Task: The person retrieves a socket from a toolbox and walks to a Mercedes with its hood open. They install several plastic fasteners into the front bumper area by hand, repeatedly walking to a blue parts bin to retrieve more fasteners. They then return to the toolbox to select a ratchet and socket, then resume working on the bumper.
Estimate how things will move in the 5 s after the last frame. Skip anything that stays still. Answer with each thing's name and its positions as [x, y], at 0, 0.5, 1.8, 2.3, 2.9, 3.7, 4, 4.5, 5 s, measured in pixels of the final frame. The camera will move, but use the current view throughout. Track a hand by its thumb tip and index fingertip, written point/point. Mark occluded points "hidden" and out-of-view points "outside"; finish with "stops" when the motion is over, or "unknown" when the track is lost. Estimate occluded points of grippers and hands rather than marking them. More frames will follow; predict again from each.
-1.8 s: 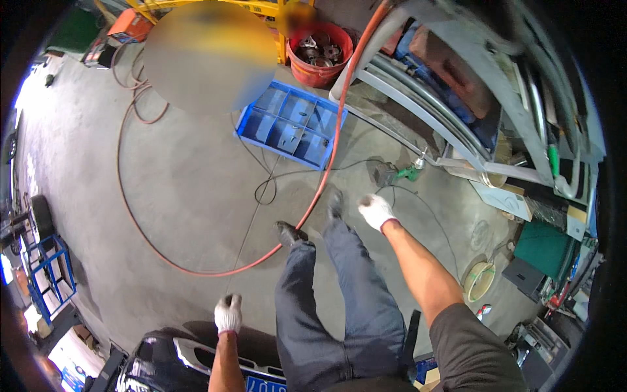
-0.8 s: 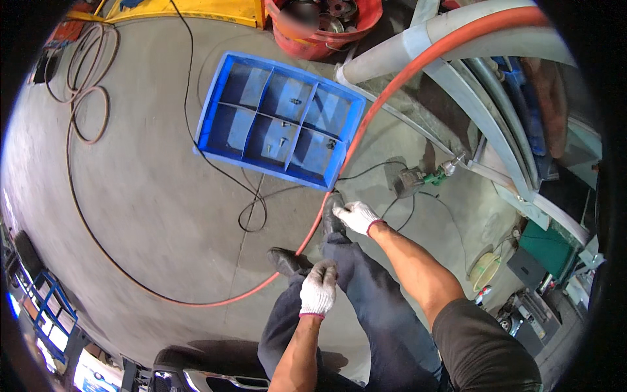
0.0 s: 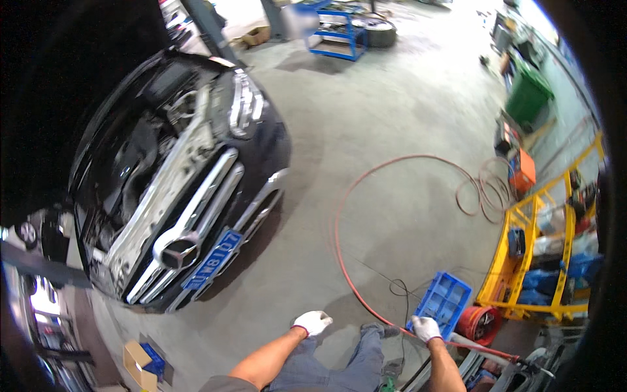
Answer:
small metal bolt: hidden hidden hidden hidden hidden [246, 158] [243, 151] [242, 156] [247, 140]
left hand: [330, 320]/[325, 319] [192, 322]/[191, 321] [162, 234]/[161, 233] [164, 237]/[162, 235] [166, 231]/[163, 224] [220, 163]/[216, 163] [220, 163]/[216, 164] [227, 140]/[227, 141] [230, 139]/[224, 141]
right hand: [413, 318]/[415, 324] [313, 321]/[323, 316] [223, 152]/[227, 149] [219, 132]/[221, 133] [220, 146]/[225, 154] [242, 156]/[247, 166] [243, 143]/[248, 152] [242, 147]/[248, 156] [248, 136]/[250, 141]

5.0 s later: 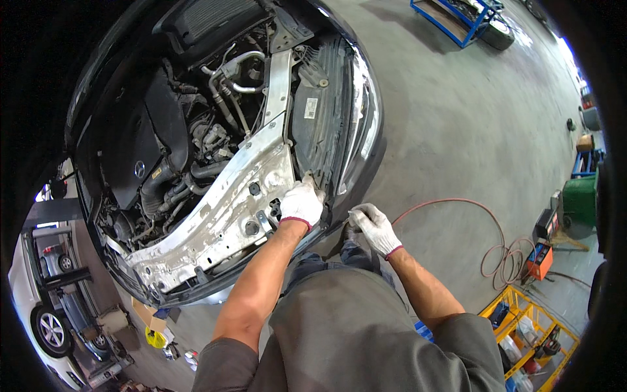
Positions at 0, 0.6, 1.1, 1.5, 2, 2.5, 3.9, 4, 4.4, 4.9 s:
small metal bolt: [350, 212] [342, 194] [343, 197] [323, 193] [321, 191] [319, 190] hidden hidden hidden hidden
left hand: [322, 191]/[308, 181] [319, 187]/[309, 184] [316, 184]/[306, 184] [275, 212]/[282, 210] [329, 243]/[335, 246] [345, 222]/[344, 224] [299, 245]/[304, 242] [301, 247]/[304, 242] [295, 246]/[298, 241] [268, 260]/[273, 254]
right hand: [355, 213]/[352, 213] [346, 201]/[345, 192] [347, 201]/[347, 194] [331, 196]/[331, 189] [320, 187]/[322, 184] [328, 193]/[313, 179] [316, 190]/[323, 180] [315, 189]/[320, 179] [320, 186]/[322, 170] [326, 184]/[326, 169]

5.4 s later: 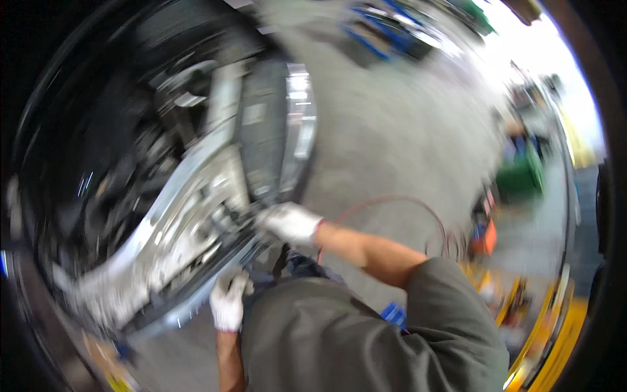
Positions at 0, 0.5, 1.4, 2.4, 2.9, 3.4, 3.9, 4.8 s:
left hand: [244, 276]/[243, 269] [328, 320]/[330, 310] [360, 335]/[357, 332] [372, 320]/[368, 318] [348, 344]/[351, 339] [282, 381]/[279, 372] [169, 372]/[166, 367] [96, 338]/[96, 335]
right hand: [267, 227]/[265, 224] [333, 299]/[324, 298] [372, 327]/[369, 327] [378, 330]/[376, 329] [357, 344]/[349, 343] [284, 377]/[284, 373] [165, 370]/[170, 367] [103, 296]/[105, 290]

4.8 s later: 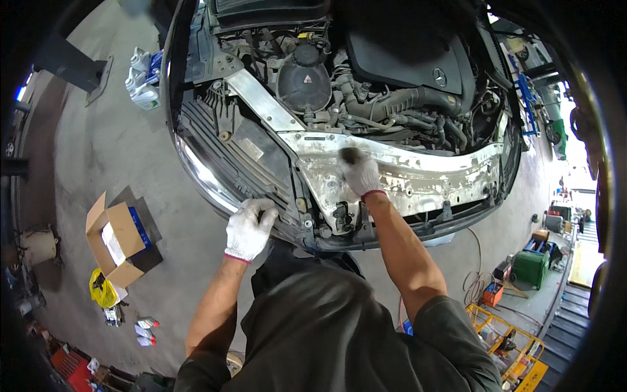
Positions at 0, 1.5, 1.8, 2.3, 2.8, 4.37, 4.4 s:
left hand: [272, 212]/[269, 206] [270, 211]/[268, 204] [263, 210]/[262, 205] [272, 188]/[267, 181] [342, 158]/[324, 148] [398, 289]/[395, 280] [398, 289]/[394, 280]
right hand: [339, 161]/[339, 156] [336, 164]/[342, 167] [334, 163]/[335, 164] [326, 159]/[325, 159] [350, 191]/[351, 194] [364, 339]/[356, 338] [365, 339]/[357, 338]

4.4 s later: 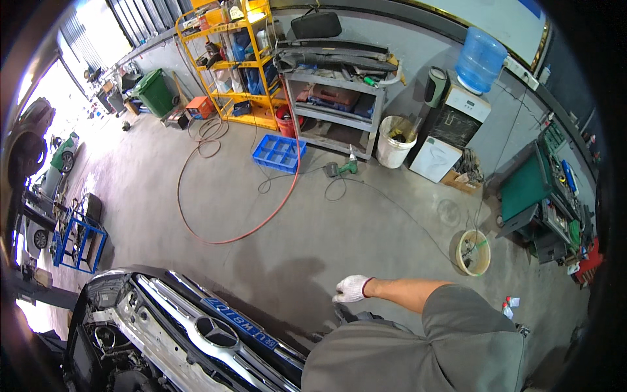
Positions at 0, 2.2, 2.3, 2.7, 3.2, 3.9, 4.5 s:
left hand: [269, 342]/[268, 343] [462, 252]/[455, 254] [484, 239]/[477, 240] [534, 216]/[530, 216] [536, 224]/[530, 226] [564, 192]/[561, 193] [565, 193]/[564, 191]
right hand: [334, 299]/[341, 293] [509, 322]/[505, 325] [519, 317]/[514, 321] [554, 239]/[552, 246] [551, 166]/[550, 168] [567, 195]/[563, 199] [566, 193]/[565, 199]

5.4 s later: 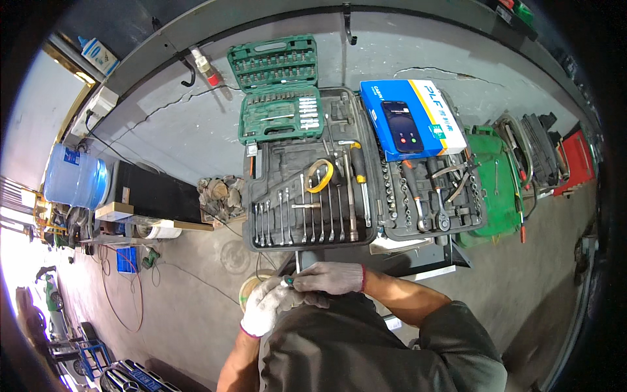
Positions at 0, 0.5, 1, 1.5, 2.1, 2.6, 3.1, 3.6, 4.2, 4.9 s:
small ratchet with green button: [288, 281] hidden hidden hidden [316, 215] [366, 209] [376, 213] [376, 200] [332, 183] [283, 262]
black-handled driver with steel shaft: [334, 168] [328, 176] [321, 186] [271, 220] [293, 196] [351, 210] [360, 215] [360, 198] [308, 182] [266, 265]
left hand: [281, 288]/[289, 285] [306, 277]/[301, 273] [297, 237]/[307, 231] [260, 208]/[277, 212] [281, 197]/[304, 198] [277, 77]/[268, 77] [283, 77]/[276, 79] [285, 104]/[281, 95] [272, 146]/[279, 139] [235, 243]/[241, 238]
right hand: [295, 286]/[298, 294] [315, 183]/[327, 171] [321, 207]/[326, 197] [293, 252]/[293, 228] [299, 226]/[299, 222] [359, 234]/[346, 222] [368, 236]/[355, 226] [359, 224]/[353, 206] [315, 207]/[312, 195] [281, 280]/[277, 263]

